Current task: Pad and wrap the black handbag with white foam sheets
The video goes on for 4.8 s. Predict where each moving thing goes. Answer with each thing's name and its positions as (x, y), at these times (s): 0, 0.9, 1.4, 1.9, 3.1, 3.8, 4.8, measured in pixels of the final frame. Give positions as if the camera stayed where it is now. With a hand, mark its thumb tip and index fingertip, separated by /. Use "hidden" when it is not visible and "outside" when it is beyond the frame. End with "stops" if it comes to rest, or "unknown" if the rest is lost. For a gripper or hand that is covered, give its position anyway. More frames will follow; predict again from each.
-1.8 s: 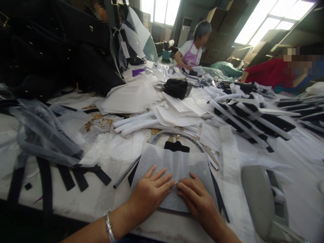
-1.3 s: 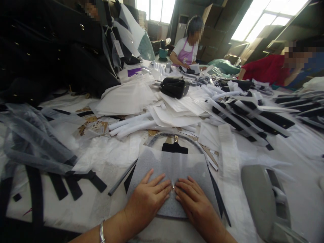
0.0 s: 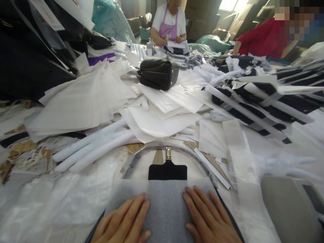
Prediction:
black handbag with gold clasp: (167, 209) (168, 211) (167, 212) (169, 215) (171, 232) outside outside
thin translucent wrapping sheet: (166, 213) (168, 226) (169, 223) (170, 223) outside outside outside
left hand: (144, 226)/(147, 201) (155, 236)/(148, 208) (156, 206)/(161, 194) (162, 232)/(182, 223) outside/(183, 229) outside/(177, 240) outside
right hand: (191, 218)/(184, 197) (195, 217)/(194, 213) (186, 200)/(182, 194) (189, 199)/(186, 203) (170, 170)/(171, 162) outside outside

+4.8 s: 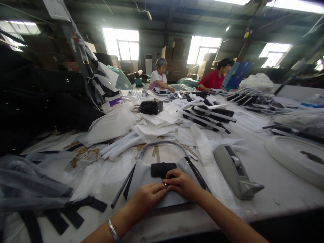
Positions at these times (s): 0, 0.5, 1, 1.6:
right hand: (167, 188)/(162, 182) (165, 184)/(164, 188) (173, 196)/(167, 178) (174, 203)/(171, 182)

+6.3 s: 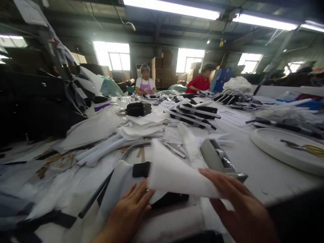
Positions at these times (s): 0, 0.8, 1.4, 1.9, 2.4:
thin translucent wrapping sheet: (122, 184) (115, 180) stops
left hand: (149, 202)/(155, 188) (145, 210)/(151, 203) (137, 216)/(144, 208) (148, 202)/(154, 184) (150, 204)/(157, 189)

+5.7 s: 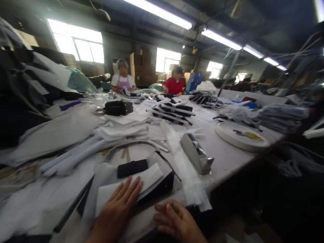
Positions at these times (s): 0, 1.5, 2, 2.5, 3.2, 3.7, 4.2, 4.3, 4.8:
thin translucent wrapping sheet: (104, 180) (104, 180) (104, 180) (104, 180) (98, 183) (96, 184) (97, 184) (96, 185) (94, 187)
narrow white foam strip: hidden (188, 136) (195, 126) (192, 133) (144, 199) stops
right hand: (168, 204)/(159, 211) (192, 134)/(192, 133) (206, 121)/(207, 120) (206, 148)/(202, 143) (158, 194)/(153, 193) (165, 197)/(158, 195) (167, 188)/(169, 186) (170, 186)/(170, 185) outside

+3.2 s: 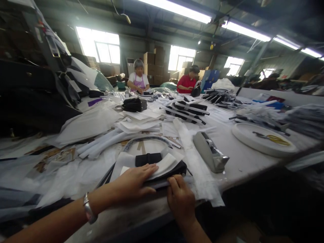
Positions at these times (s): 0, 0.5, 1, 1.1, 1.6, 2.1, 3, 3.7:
thin translucent wrapping sheet: (124, 164) (121, 166) (121, 167) (121, 167) (121, 167) (121, 167) (118, 166) (115, 163)
folded white foam sheet: (150, 171) (147, 173) (146, 174) (146, 174) (147, 174) (146, 176) (145, 176) (138, 172)
narrow white foam strip: (159, 184) (160, 183) (162, 183) (162, 183) (160, 183) (158, 185) (167, 185) (164, 178)
left hand: (151, 188)/(158, 168) (146, 182)/(160, 172) (145, 182)/(161, 172) (145, 181)/(160, 172) (145, 181)/(161, 172) (147, 183)/(162, 174) (159, 183)/(169, 172) (158, 183)/(162, 167)
right hand: (173, 181)/(167, 180) (179, 185)/(172, 182) (181, 177)/(183, 175) (183, 176)/(183, 175) (196, 230)/(186, 234) (176, 177)/(166, 169) (188, 185)/(187, 177) (176, 188)/(178, 178)

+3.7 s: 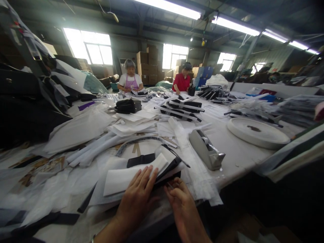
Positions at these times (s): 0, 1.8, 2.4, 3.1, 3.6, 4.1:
black handbag with gold clasp: (140, 173) (130, 166) (129, 169) (129, 169) (130, 167) (136, 168)
thin translucent wrapping sheet: (109, 170) (105, 162) (105, 163) (104, 163) (103, 163) (107, 165)
folded white foam sheet: (135, 177) (122, 170) (121, 170) (121, 170) (123, 170) (134, 174)
narrow white foam strip: (159, 182) (150, 167) (149, 168) (148, 167) (150, 171) hidden
left hand: (153, 188)/(157, 171) (132, 177)/(142, 158) (133, 177)/(141, 158) (133, 177)/(140, 158) (137, 177)/(143, 161) (145, 184)/(154, 173)
right hand: (171, 192)/(173, 182) (186, 170)/(183, 175) (183, 173)/(179, 174) (186, 169)/(186, 171) (158, 204)/(156, 200) (161, 150)/(160, 153)

